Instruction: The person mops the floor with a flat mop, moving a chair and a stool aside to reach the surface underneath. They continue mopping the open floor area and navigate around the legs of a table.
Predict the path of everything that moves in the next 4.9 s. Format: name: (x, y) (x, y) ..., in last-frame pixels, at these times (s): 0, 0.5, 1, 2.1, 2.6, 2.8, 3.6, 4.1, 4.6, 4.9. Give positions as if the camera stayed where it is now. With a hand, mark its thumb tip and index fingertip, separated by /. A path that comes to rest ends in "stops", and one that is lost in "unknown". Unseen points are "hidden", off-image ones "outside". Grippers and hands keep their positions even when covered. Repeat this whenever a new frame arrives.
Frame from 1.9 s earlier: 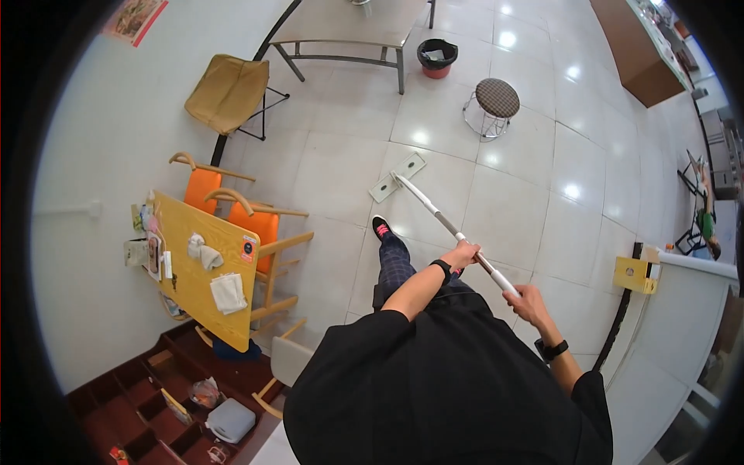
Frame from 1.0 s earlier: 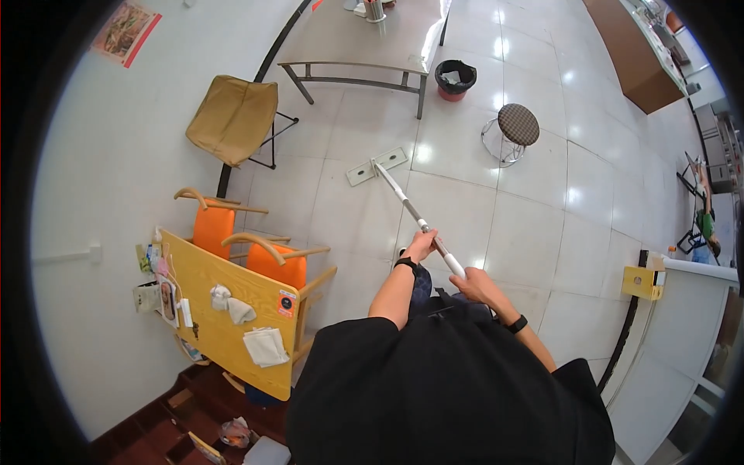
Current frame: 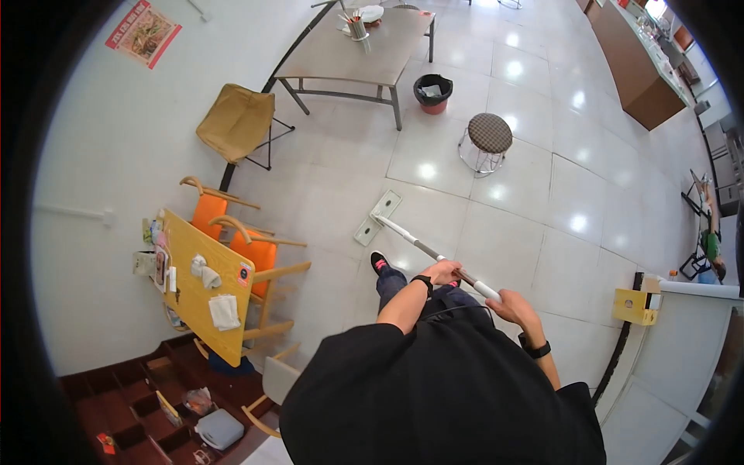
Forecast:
white flat mop with long handle: (418, 244) (425, 244) (370, 195) (329, 131) (354, 111) (355, 110) (300, 121) (258, 137) (254, 141) (260, 133)
left hand: (461, 265)/(462, 268) (467, 280)/(467, 277) (420, 214)/(420, 216) (356, 136)/(361, 137) (395, 112)/(395, 115) (392, 114)/(392, 117) (341, 117)/(342, 120) (289, 131)/(291, 131) (284, 142)/(287, 142) (290, 136)/(293, 137)
right hand: (490, 301)/(502, 304) (498, 305)/(507, 316) (441, 232)/(458, 238) (372, 123)/(384, 124) (417, 92)/(428, 93) (412, 89)/(423, 91) (346, 88)/(354, 89) (290, 112)/(299, 112) (280, 127)/(290, 129) (286, 116)/(298, 117)

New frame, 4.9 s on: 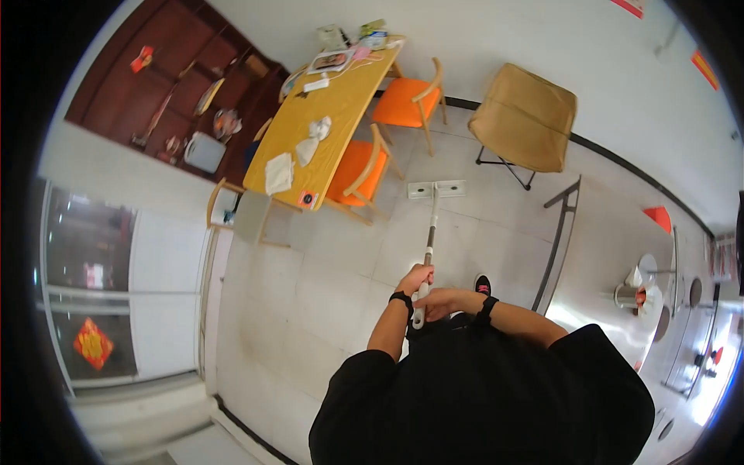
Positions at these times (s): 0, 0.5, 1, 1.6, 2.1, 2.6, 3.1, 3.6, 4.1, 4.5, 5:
white flat mop with long handle: (431, 235) (443, 263) (376, 330) (325, 360) (372, 326) (409, 289) (352, 292) (278, 307) (237, 305) (208, 297) (190, 297)
left hand: (435, 268)/(433, 273) (447, 298)/(446, 303) (385, 342)/(386, 349) (350, 348)/(353, 350) (424, 305)/(425, 304) (463, 278)/(465, 275) (405, 283)/(407, 282) (314, 297)/(320, 297) (259, 300)/(264, 300) (226, 294)/(229, 294) (207, 293)/(209, 292)
right hand: (416, 305)/(420, 314) (435, 346)/(437, 354) (364, 395)/(371, 401) (352, 387)/(358, 388) (430, 336)/(440, 340) (491, 300)/(498, 299) (417, 301)/(424, 292) (312, 319)/(321, 317) (255, 317)/(262, 314) (217, 303)/(223, 301) (197, 296)/(203, 294)

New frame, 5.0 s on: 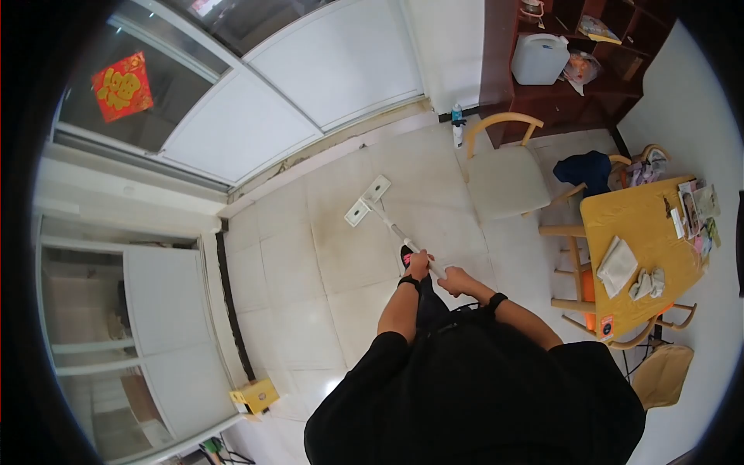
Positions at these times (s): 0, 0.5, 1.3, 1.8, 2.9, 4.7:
white flat mop with long handle: (395, 229) (320, 181) (364, 231) (470, 314) (445, 391) (471, 350)
left hand: (424, 251)/(430, 255) (353, 205)/(355, 206) (399, 261)/(399, 257) (485, 336)/(486, 334) (442, 403)/(444, 395) (471, 371)/(467, 369)
right hand: (439, 280)/(449, 283) (346, 215)/(357, 218) (393, 276)/(405, 288) (499, 368)/(502, 382) (429, 443)/(432, 438) (470, 420)/(475, 418)

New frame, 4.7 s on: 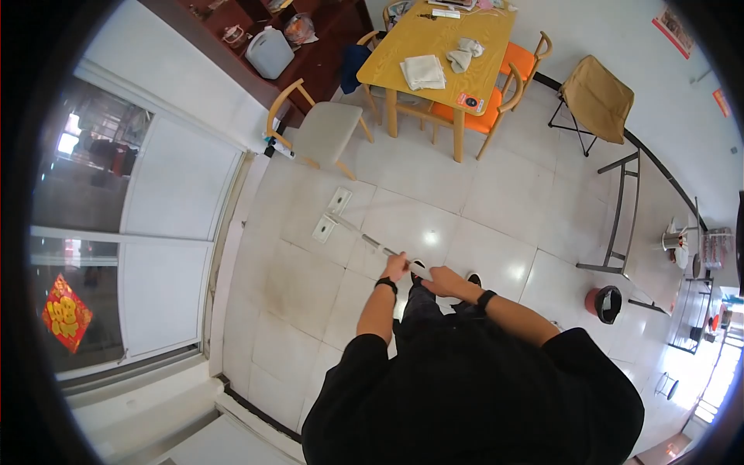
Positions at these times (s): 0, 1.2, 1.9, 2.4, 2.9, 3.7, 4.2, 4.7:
white flat mop with long handle: (369, 239) (486, 289) (470, 297) (345, 317) (356, 339) (544, 338) (538, 322) (485, 247)
left hand: (408, 256)/(407, 258) (497, 285)/(500, 291) (487, 295)/(486, 295) (372, 317)/(367, 316) (388, 336)/(381, 332) (555, 343)/(556, 346) (540, 336)/(539, 335) (489, 270)/(488, 270)
right hand: (426, 284)/(435, 280) (560, 336)/(563, 332) (545, 344)/(550, 338) (405, 353)/(416, 348) (419, 364)/(429, 356) (599, 393)/(600, 389) (581, 388)/(582, 390) (519, 310)/(524, 316)

